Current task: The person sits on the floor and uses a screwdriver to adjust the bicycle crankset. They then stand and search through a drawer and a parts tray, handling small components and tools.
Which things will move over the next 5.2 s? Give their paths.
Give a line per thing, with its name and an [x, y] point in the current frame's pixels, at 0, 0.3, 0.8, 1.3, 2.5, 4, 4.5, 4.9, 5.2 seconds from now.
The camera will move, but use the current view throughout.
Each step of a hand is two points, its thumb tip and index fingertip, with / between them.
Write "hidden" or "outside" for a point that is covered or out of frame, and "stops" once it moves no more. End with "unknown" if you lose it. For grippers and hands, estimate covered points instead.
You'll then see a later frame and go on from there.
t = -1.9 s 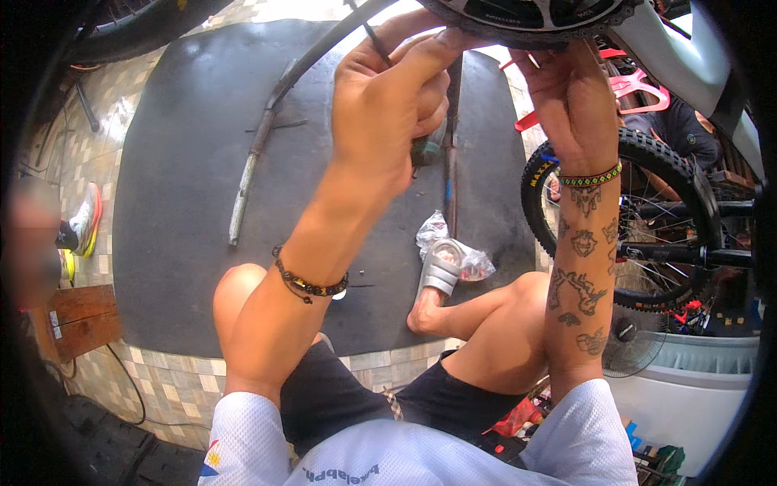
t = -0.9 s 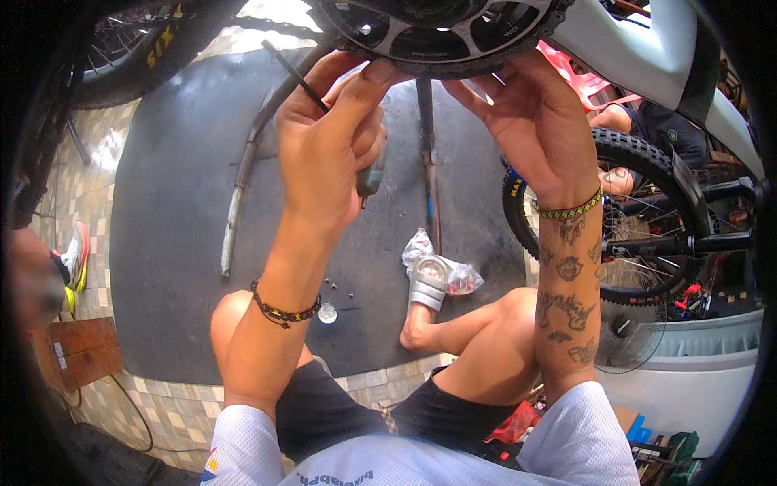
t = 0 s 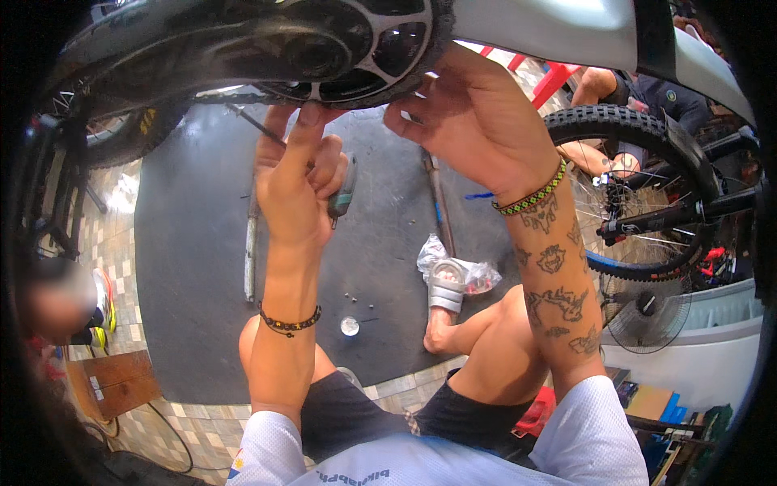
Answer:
green-handled screwdriver: [310, 163] [305, 165] [304, 164] [300, 161] [302, 160] [292, 172] [293, 226] [295, 230] [286, 229]
left hand: [303, 111]/[303, 88] [297, 113]/[304, 95] [302, 115]/[308, 95] [299, 111]/[301, 86] [295, 108]/[305, 87] [289, 107]/[308, 97] [276, 173]/[292, 165] [280, 170]/[282, 154] [275, 164]/[267, 151]
right hand: [445, 44]/[413, 44] [446, 48]/[413, 47] [446, 44]/[410, 43] [440, 47]/[399, 48] [419, 48]/[396, 38] [429, 62]/[409, 32] [407, 62]/[369, 56] [389, 72]/[347, 69] [385, 74]/[347, 71]

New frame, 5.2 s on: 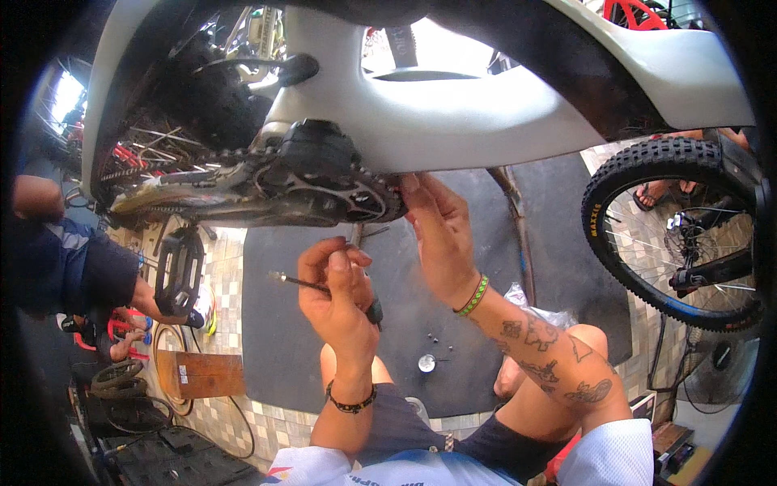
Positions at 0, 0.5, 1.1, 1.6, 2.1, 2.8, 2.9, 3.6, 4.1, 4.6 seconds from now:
green-handled screwdriver: [344, 296] [351, 288] [370, 313] [368, 332] [375, 335] [373, 340] [370, 335] [467, 472] hidden hidden
left hand: [334, 254]/[333, 240] [342, 248]/[346, 236] [373, 280]/[375, 269] [376, 304]/[376, 294] [379, 305]/[380, 297] [373, 308]/[372, 297] [367, 309]/[370, 299] [546, 453]/[539, 440] unknown
right hand: [404, 183]/[380, 179] [410, 179]/[383, 162] [406, 182]/[384, 169] [407, 180]/[389, 160] [411, 181]/[392, 164] [404, 188]/[388, 175] [388, 174]/[376, 173] [509, 367]/[506, 356] unknown

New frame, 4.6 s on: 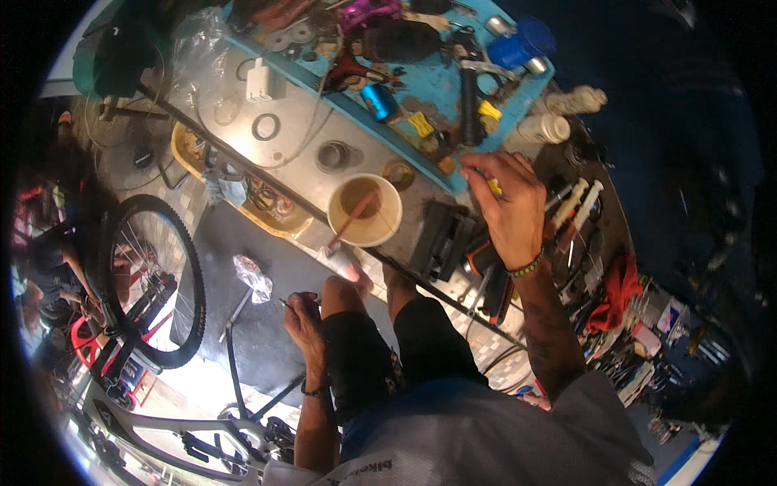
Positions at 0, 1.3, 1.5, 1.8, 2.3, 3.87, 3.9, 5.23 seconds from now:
green-handled screwdriver: [299, 312] [252, 277] [254, 286] [254, 282] [254, 289] [252, 278] [252, 278] [243, 282]
purple bicycle stem: [368, 13] [397, 22] [416, 41] [429, 44] stops
left hand: [292, 296]/[312, 298] [246, 260]/[266, 268] [247, 271]/[267, 278] [245, 266]/[267, 273] [244, 276]/[264, 280] [245, 260]/[264, 267] [245, 261]/[264, 267] [236, 268]/[253, 276]
right hand: [472, 171]/[470, 157] [410, 47]/[391, 12] [430, 73]/[413, 28] [367, 41]/[341, 10] [443, 59]/[432, 28] outside outside [534, 162]/[543, 163]

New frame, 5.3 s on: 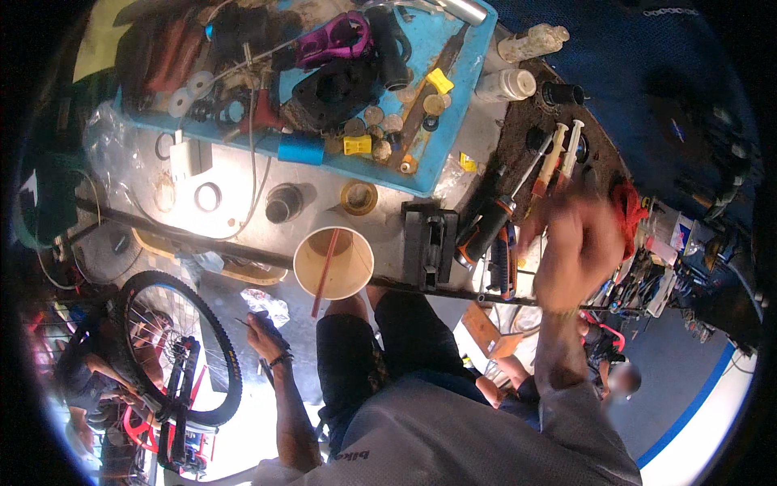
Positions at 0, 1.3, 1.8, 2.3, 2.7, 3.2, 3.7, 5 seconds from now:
green-handled screwdriver: [259, 326] [364, 378] [311, 371] [328, 360] [341, 358] [371, 357] [377, 351] [380, 348]
black workbench drawer: hidden [405, 254] [414, 226] [385, 271] [379, 284] stops
flat turquoise box: hidden hidden hidden [362, 279] [362, 279] [362, 279] [347, 297] [359, 290]
left hand: [247, 316]/[264, 313] [362, 373]/[375, 362] [304, 363]/[322, 357] [324, 353]/[340, 348] [332, 347]/[348, 340] [364, 349]/[378, 340] [373, 344]/[380, 333] [377, 340]/[384, 333]
right hand: [530, 213]/[532, 215] [441, 354]/[439, 343] [431, 209]/[423, 204] [386, 305]/[381, 310] [360, 332]/[355, 326] [384, 340]/[386, 330] [358, 319]/[356, 296] [372, 313]/[371, 298]

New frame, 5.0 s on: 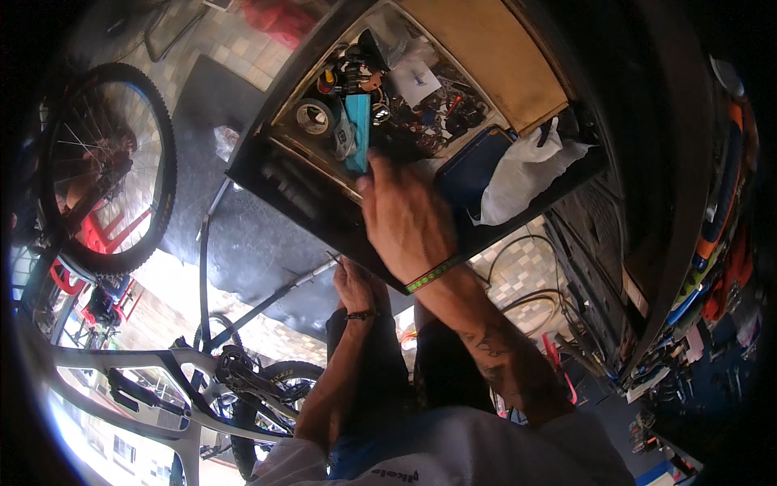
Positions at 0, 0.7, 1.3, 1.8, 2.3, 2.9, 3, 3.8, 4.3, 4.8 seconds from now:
green-handled screwdriver: [344, 267] [348, 265] hidden hidden hidden hidden hidden hidden [357, 256] [357, 255]
flat turquoise box: [357, 129] [357, 129] [357, 129] [357, 129] [357, 129] [357, 129] [357, 129] [391, 91] [393, 76] [393, 76]
clear plastic packet with recycling marks: [344, 136] [344, 136] [344, 136] [344, 136] [344, 136] [344, 136] [344, 136] [373, 92] [373, 81] [373, 81]
left hand: [346, 254]/[359, 250] [349, 253]/[360, 245] [356, 250]/[365, 242] [361, 250]/[365, 241] [369, 244]/[368, 235] [395, 242]/[384, 230] [384, 243]/[378, 232] [370, 246]/[365, 235] [359, 245]/[360, 233] [360, 242]/[356, 226]
right hand: [362, 188]/[372, 164] [404, 136]/[397, 93] [386, 177]/[399, 132] [382, 162]/[399, 95] [387, 189]/[408, 120] [391, 183]/[391, 145] [388, 184]/[389, 146] [404, 132]/[389, 111] [411, 150]/[391, 131] [431, 187]/[421, 158]

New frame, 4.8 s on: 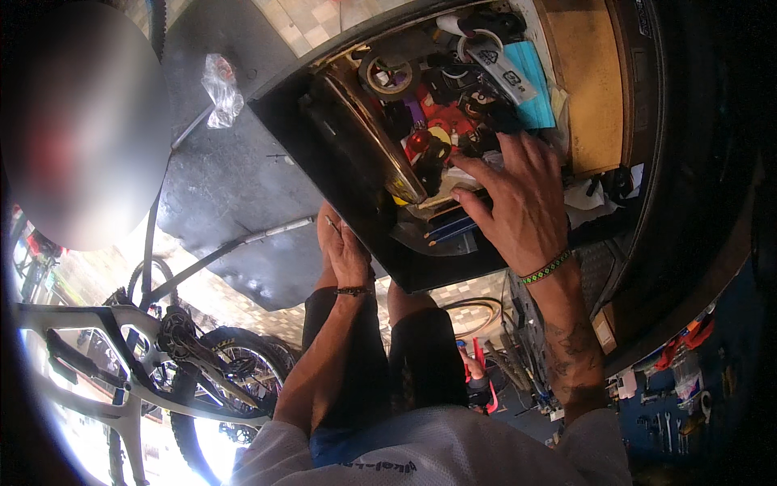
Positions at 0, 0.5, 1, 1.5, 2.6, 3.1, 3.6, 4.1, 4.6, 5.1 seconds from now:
green-handled screwdriver: [339, 232] [339, 234] [340, 234] hidden hidden [344, 233] [346, 230] [344, 228] [328, 220] [274, 187]
left hand: [348, 219]/[344, 200] [349, 221]/[342, 200] [349, 222]/[353, 210] [350, 221]/[353, 204] [363, 225]/[361, 207] [354, 228]/[358, 213] [357, 223]/[358, 208] [358, 218]/[362, 204] [333, 211]/[347, 204] [277, 167]/[301, 175]
right hand: [466, 192]/[467, 159] [473, 162]/[493, 116] [522, 157]/[526, 137] [433, 176]/[425, 144] [451, 103]/[456, 91] [467, 96]/[485, 98] [417, 95]/[397, 61] [433, 182]/[424, 149] [439, 225]/[434, 191] [445, 318]/[441, 315]

